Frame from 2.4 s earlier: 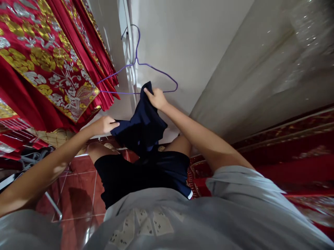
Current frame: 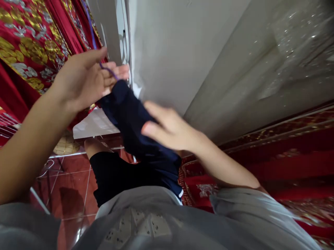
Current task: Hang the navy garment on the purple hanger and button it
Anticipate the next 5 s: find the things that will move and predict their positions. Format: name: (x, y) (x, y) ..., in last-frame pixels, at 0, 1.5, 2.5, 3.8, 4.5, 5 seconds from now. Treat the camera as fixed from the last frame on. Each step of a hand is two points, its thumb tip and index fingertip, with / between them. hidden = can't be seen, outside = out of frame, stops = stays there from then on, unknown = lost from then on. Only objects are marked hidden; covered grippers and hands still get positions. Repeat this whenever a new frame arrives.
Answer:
navy garment: (133, 122) (140, 111) (132, 109) (132, 108) (131, 107) (129, 106)
purple wire hanger: (102, 66) (126, 65) stops
left hand: (102, 57)/(121, 70) (126, 114)/(130, 107) (130, 139)/(132, 136) (131, 141)/(133, 139) (135, 141)/(131, 138) (137, 142)/(131, 141)
right hand: (143, 128)/(143, 124) (182, 74)/(188, 68) (132, 140)/(134, 142) (137, 138)/(138, 138) (138, 135)/(137, 136) (140, 78)/(138, 81)

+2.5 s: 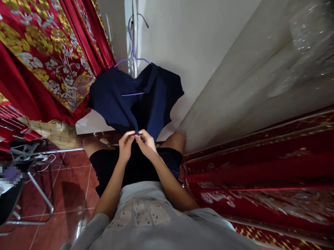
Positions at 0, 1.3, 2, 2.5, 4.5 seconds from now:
navy garment: (137, 104) (136, 104) (136, 102) (134, 101) (145, 103)
left hand: (133, 134)/(136, 132) (134, 137)/(136, 135) (138, 137)/(135, 134) (141, 137)/(134, 137) (101, 115)/(102, 114)
right hand: (135, 135)/(136, 137) (140, 134)/(141, 134) (141, 130)/(140, 131) (147, 72)/(144, 75) (141, 112)/(140, 114)

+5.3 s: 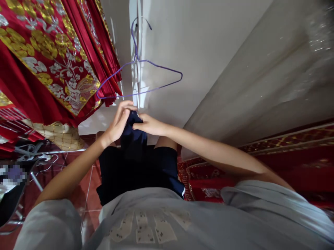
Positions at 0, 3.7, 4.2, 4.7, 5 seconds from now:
navy garment: (133, 138) (135, 99) (135, 109) (141, 103) (146, 101)
purple wire hanger: (137, 60) (157, 41) (145, 56) stops
left hand: (129, 112)/(134, 111) (110, 109)/(124, 111) (120, 132)/(119, 128) (141, 138)/(138, 131) (143, 136)/(143, 133)
right hand: (131, 125)/(130, 126) (173, 81)/(184, 67) (148, 109)/(164, 95) (141, 130)/(146, 134) (139, 136)/(146, 135)

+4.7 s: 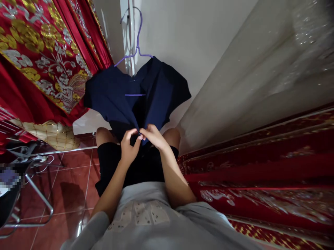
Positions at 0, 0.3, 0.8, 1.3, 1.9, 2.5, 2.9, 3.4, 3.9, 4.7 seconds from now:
navy garment: (137, 101) (141, 99) (140, 99) (139, 99) (140, 99) (135, 101) (140, 106) (141, 105) (138, 108) (141, 119)
left hand: (137, 136)/(134, 130) (140, 134)/(139, 131) (138, 135)/(136, 132) (137, 136)/(136, 135) (139, 137)/(138, 136) (144, 136)/(145, 137) (137, 97)/(135, 94) (119, 46)/(124, 54) (105, 116)/(100, 117) (126, 131)/(119, 135)
right hand: (138, 129)/(143, 133) (136, 135)/(142, 133) (138, 130)/(141, 133) (136, 129)/(135, 129) (138, 131)/(137, 131) (142, 62)/(142, 66) (146, 60)/(147, 65) (140, 99)/(139, 100) (146, 113)/(144, 114) (141, 80)/(141, 86)

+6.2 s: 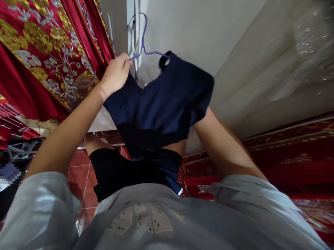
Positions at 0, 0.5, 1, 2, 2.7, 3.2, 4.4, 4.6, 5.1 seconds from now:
navy garment: (154, 106) (148, 102) (115, 131) (142, 108) (138, 103) (136, 101) (140, 102) (147, 101) (143, 118)
purple wire hanger: (143, 51) (140, 46) (114, 84) (134, 57) stops
left hand: (126, 63)/(130, 65) (122, 64)/(115, 59) (120, 89)/(122, 95) (135, 120)/(133, 125) (140, 134)/(138, 128) (140, 132)/(142, 130) (90, 93)/(100, 102) (110, 117)/(115, 119) (110, 121)/(111, 124)

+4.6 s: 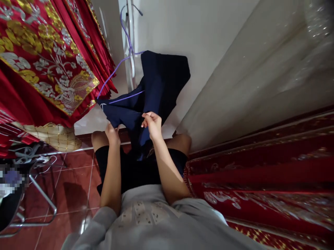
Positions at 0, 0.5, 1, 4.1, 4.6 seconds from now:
navy garment: (146, 101) (142, 118) (133, 135) (119, 136) (127, 105)
purple wire hanger: (131, 54) (131, 54) (131, 54) (107, 86) (148, 54)
left hand: (109, 118)/(115, 120) (109, 123)/(110, 126) (123, 120)/(126, 122) (123, 86)/(113, 94) (94, 88)/(108, 94)
right hand: (143, 115)/(145, 119) (140, 123)/(143, 122) (127, 112)/(123, 112) (138, 114)/(137, 90) (155, 92)/(167, 71)

